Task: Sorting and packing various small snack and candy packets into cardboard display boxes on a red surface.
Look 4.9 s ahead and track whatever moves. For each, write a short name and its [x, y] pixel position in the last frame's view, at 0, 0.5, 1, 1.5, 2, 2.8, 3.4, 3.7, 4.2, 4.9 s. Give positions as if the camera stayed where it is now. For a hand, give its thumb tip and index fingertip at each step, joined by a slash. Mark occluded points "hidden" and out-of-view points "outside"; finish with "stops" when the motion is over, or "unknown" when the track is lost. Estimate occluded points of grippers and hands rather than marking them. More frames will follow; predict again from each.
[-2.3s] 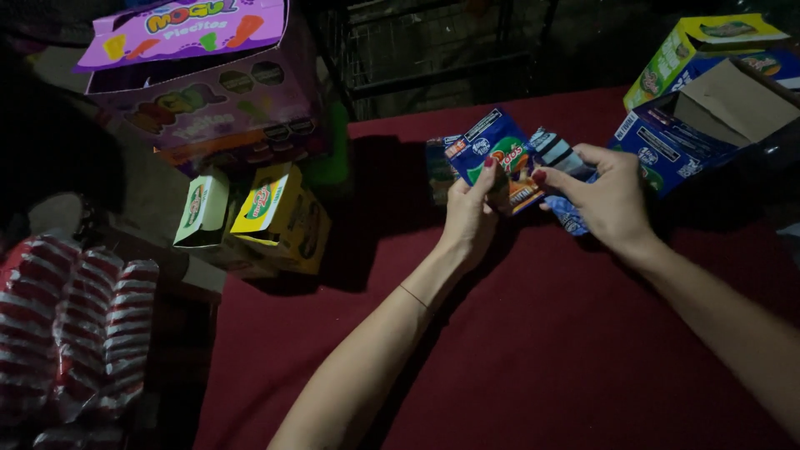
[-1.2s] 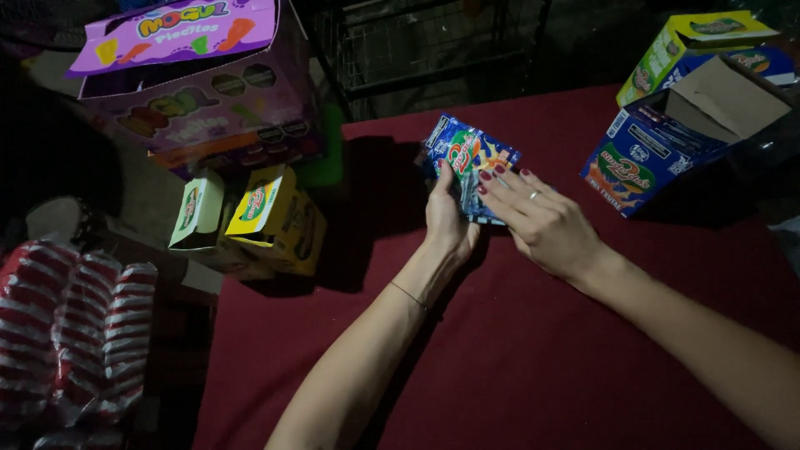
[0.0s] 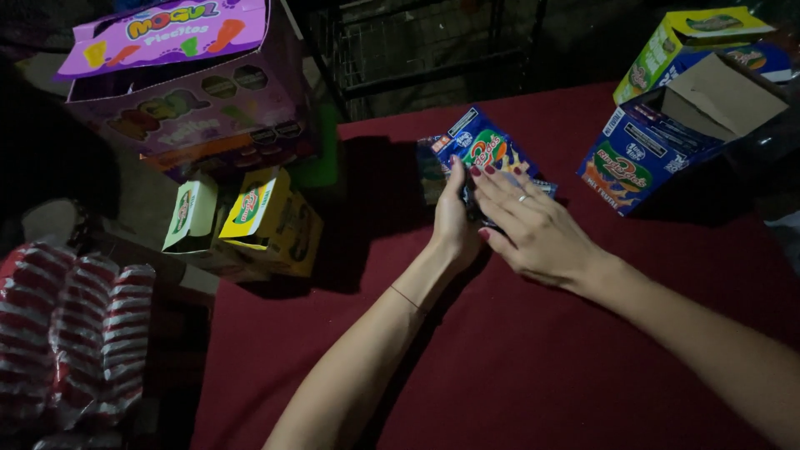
blue fruit drink sachet: [485, 155] [500, 157] [499, 160] [517, 175] [518, 206] [517, 189] [563, 168] [621, 111] [709, 85] hidden
blue striped cloth: [510, 202] [521, 184] [527, 171] [510, 197] [520, 175] [548, 169] stops
left hand: [452, 158]/[496, 159] [454, 156]/[498, 146] [460, 155]/[506, 143] [454, 163]/[505, 150] [479, 162]/[524, 165] [495, 168]/[504, 162] [538, 196]/[532, 180] [535, 197]/[527, 162] [531, 198]/[529, 166] [527, 191]/[528, 167]
right hand: [483, 233]/[477, 192] [481, 232]/[497, 160] [494, 215]/[507, 149] [475, 261]/[484, 190] [498, 217]/[516, 138] [533, 170]/[536, 130] [574, 177]/[562, 151] [637, 132]/[653, 95] [728, 92]/[740, 48] [617, 127]/[667, 142]

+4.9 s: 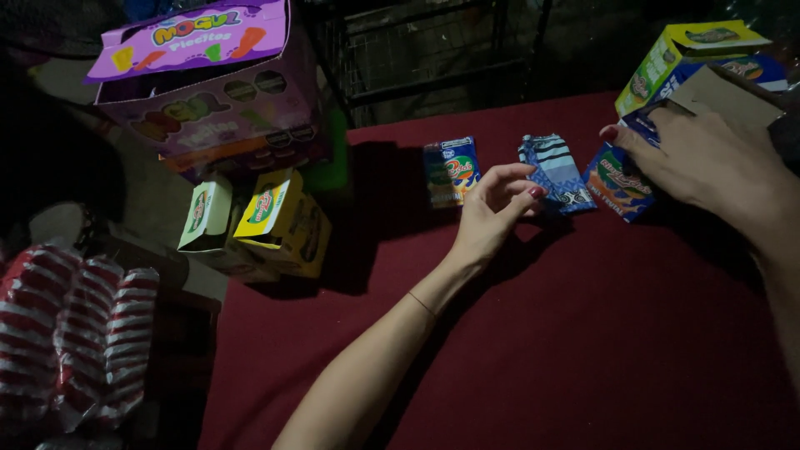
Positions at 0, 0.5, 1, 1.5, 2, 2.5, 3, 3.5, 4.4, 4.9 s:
blue fruit drink sachet: [451, 171] [451, 171] [455, 166] [450, 164] [463, 141] [491, 151] [491, 154] [473, 157] [477, 154] [488, 150]
blue striped cloth: [555, 174] [552, 170] [563, 161] [575, 160] [584, 145] [513, 192] [508, 194] [530, 166] [533, 164] [510, 192]
left hand: [530, 195]/[531, 172] [505, 181]/[496, 155] [491, 179]/[454, 147] [481, 168]/[459, 134] [452, 139]/[447, 122] [469, 157]/[482, 156] [464, 156]/[498, 155] [447, 161]/[473, 150] [455, 157]/[483, 145] [463, 158]/[495, 158]
right hand: [617, 133]/[666, 147] [535, 185]/[543, 163] [532, 191]/[538, 161] [555, 199]/[538, 179] [557, 168]/[543, 149] [516, 226]/[492, 202] [520, 219]/[484, 211] [539, 194]/[515, 169] [539, 197]/[518, 164] [521, 220]/[486, 194]

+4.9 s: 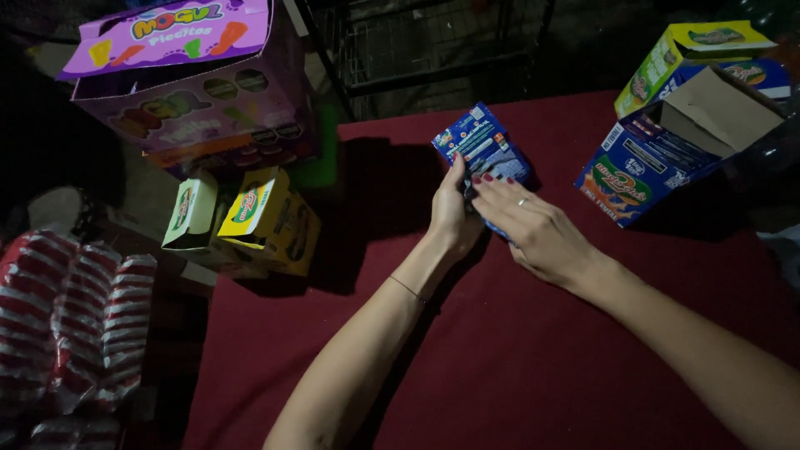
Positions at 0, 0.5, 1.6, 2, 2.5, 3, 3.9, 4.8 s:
blue fruit drink sachet: [481, 150] [486, 156] [496, 168] [516, 181] [525, 188] [508, 190] [502, 149] [469, 155]
blue striped cloth: [495, 200] [522, 170] [508, 187] [493, 204] [512, 175] [526, 166] [553, 184] [492, 201]
left hand: [455, 158]/[488, 159] [462, 153]/[495, 145] [451, 152]/[519, 149] [439, 159]/[521, 147] [468, 158]/[535, 160] [483, 158]/[524, 156] [491, 155]/[491, 141] [447, 151]/[482, 144]
right hand: [512, 223]/[476, 196] [529, 203]/[512, 164] [508, 214]/[489, 177] [496, 227]/[474, 190] [511, 204]/[493, 165] [522, 196]/[522, 148] [533, 171]/[527, 165] [515, 222]/[481, 197]

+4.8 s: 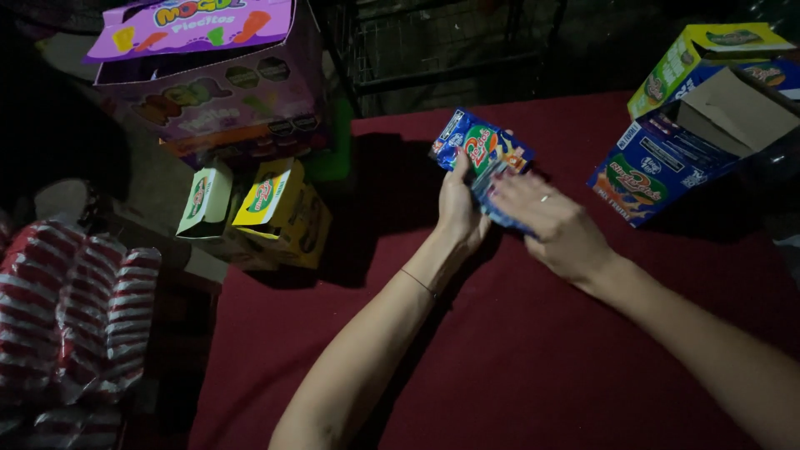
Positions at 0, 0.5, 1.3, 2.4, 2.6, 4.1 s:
blue fruit drink sachet: [481, 153] [482, 155] [486, 149] [510, 159] [526, 164] [520, 172]
blue striped cloth: [504, 198] [509, 186] [517, 179] [523, 176] [512, 183] [556, 185]
left hand: [459, 147]/[495, 142] [457, 150]/[487, 143] [470, 150]/[502, 144] [469, 149]/[521, 144] [462, 154]/[536, 162] [497, 157]/[504, 148]
right hand: [526, 220]/[493, 193] [529, 212]/[505, 182] [531, 205]/[512, 170] [528, 203]/[517, 161] [516, 219]/[500, 179] [570, 144]/[571, 114]

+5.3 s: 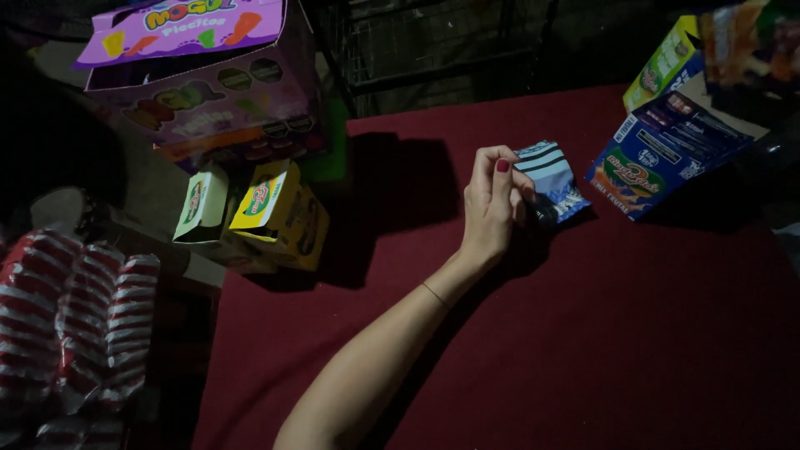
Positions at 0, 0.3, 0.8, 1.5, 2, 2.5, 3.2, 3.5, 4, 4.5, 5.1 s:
blue fruit drink sachet: [750, 48] [726, 86] [719, 96] hidden hidden hidden hidden hidden hidden hidden hidden
blue striped cloth: [551, 181] [551, 181] [551, 181] [551, 181] [551, 181] [551, 181] [551, 181] [551, 181] [536, 187] stops
blue cardboard display box: [665, 153] [665, 153] [665, 153] [665, 153] [665, 153] [667, 150] [658, 157] [642, 164] [615, 38] [614, 86] [615, 82]
left hand: [503, 159]/[517, 161] [501, 160]/[517, 162] [501, 160]/[518, 162] [502, 159]/[520, 163] [503, 159]/[522, 162] [503, 159]/[522, 162] [502, 160]/[520, 163] [502, 160]/[520, 165] [507, 158]/[530, 178] [509, 158]/[533, 187] [503, 154]/[528, 178]
right hand: [728, 90]/[735, 77] [717, 95]/[717, 85] [720, 108]/[723, 85] [653, 125]/[675, 128] [694, 127]/[678, 114] [735, 88]/[728, 79] [662, 147]/[669, 132] [624, 187]/[652, 148] [663, 62]/[658, 32] [640, 88]/[631, 61] [339, 269]/[327, 254]

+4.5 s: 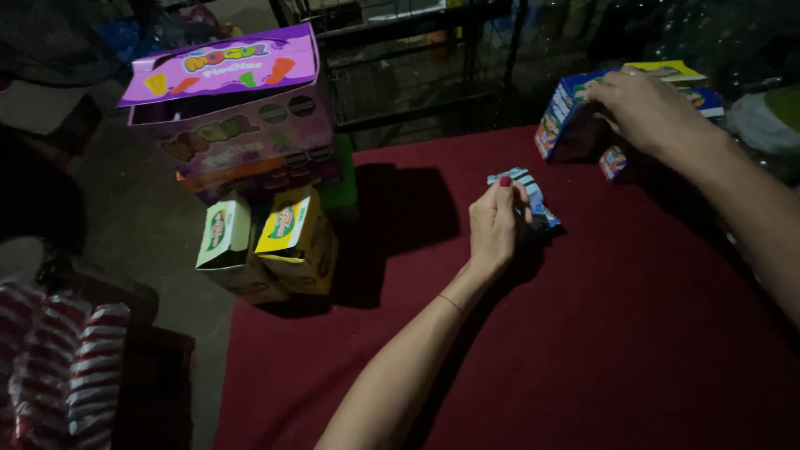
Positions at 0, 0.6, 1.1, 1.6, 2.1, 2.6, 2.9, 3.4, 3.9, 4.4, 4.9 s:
blue striped cloth: [531, 200] [529, 202] [533, 202] [530, 202] [522, 194] [515, 185] [520, 192] [520, 192] [520, 192] [524, 197] [522, 199]
yellow cardboard display box: [298, 240] [298, 240] [295, 242] [338, 242] [529, 171] [577, 195] [578, 201] [593, 203] [596, 207] [608, 183] [605, 185]
left hand: [504, 177]/[525, 203] [496, 175]/[518, 196] [504, 171]/[529, 195] [505, 177]/[524, 195] [529, 204]/[521, 175] [482, 175]/[508, 177] [549, 211]/[535, 164] [564, 237]/[554, 187] [551, 204]/[552, 186] [552, 232]/[545, 204] [533, 231]/[535, 216]
right hand: [602, 117]/[591, 95] [363, 284]/[352, 271] [347, 270]/[308, 238] [362, 233]/[356, 225] [571, 151]/[573, 134] [584, 174]/[590, 160] [574, 179]/[582, 173] [595, 154]/[588, 144] [592, 165]/[585, 157] [615, 143]/[612, 134] [635, 138]/[635, 131]

